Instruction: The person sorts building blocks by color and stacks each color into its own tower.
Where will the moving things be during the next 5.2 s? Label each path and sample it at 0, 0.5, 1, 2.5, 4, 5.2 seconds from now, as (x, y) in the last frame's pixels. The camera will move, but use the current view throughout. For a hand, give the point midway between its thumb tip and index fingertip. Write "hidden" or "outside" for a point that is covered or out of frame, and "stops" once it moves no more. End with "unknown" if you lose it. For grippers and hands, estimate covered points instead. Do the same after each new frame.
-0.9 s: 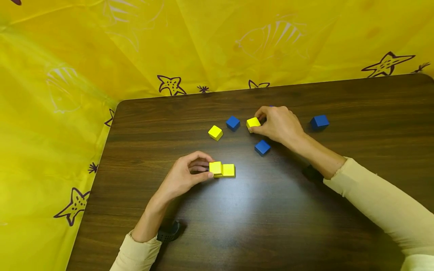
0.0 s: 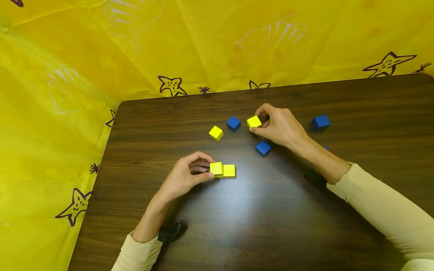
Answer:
yellow cube block: (254, 123) (254, 124) (252, 128) (246, 145) (234, 163) (228, 167)
right hand: (253, 123) (252, 124) (249, 130) (243, 148) (231, 165) (227, 170)

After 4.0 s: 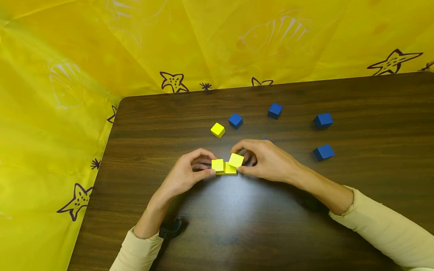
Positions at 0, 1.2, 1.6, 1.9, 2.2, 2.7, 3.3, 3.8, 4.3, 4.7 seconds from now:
right hand: (233, 162) (229, 168) (229, 168) (229, 166) (229, 158) (225, 148) (223, 134) (222, 131) (216, 127) (216, 129)

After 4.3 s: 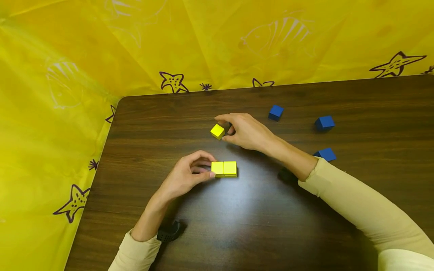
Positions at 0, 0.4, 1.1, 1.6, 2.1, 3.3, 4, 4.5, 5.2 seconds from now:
yellow cube block: (218, 132) (218, 131) (217, 135) (218, 136) (219, 137) (220, 138) (223, 139) (223, 142) (224, 152)
right hand: (217, 128) (216, 130) (215, 136) (215, 138) (216, 139) (217, 141) (221, 141) (221, 146) (221, 156)

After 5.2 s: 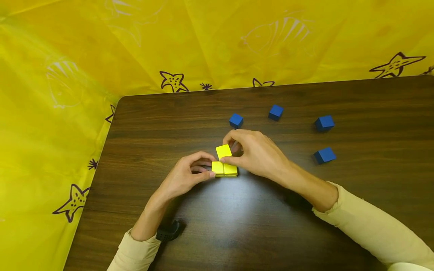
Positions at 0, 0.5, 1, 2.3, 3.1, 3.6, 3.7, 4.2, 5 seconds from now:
yellow cube block: (224, 152) (224, 157) (223, 162) stops
right hand: (221, 155) (222, 161) (222, 166) (225, 168) (227, 168) (241, 161) (244, 159) (260, 153) (279, 145)

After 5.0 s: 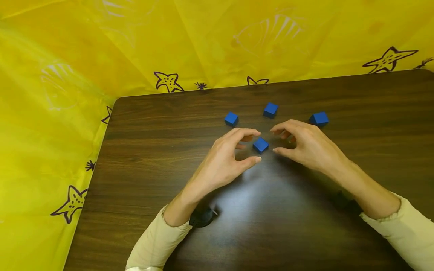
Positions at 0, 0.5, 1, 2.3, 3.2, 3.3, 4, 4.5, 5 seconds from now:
blue cube block: (261, 145) (261, 145) (261, 145) (261, 144) (264, 149) (266, 149) (273, 154) (276, 161) (279, 166)
left hand: (258, 147) (266, 146) (274, 145) (264, 147) (265, 149) (266, 150) (272, 155) (274, 161) (276, 167)
right hand: (272, 142) (271, 142) (270, 141) (265, 144) (268, 148) (269, 149) (277, 156) (280, 164) (283, 170)

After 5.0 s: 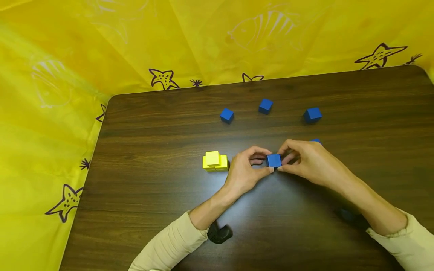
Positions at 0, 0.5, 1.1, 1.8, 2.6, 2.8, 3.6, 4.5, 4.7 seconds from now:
blue cube block: (316, 141) (316, 141) (316, 141) (316, 141) (316, 141) (314, 147) (309, 146) (294, 158) (292, 159)
right hand: (278, 165) (278, 167) (278, 165) (300, 151) (321, 139) (318, 141) (311, 145) (296, 160) (293, 161)

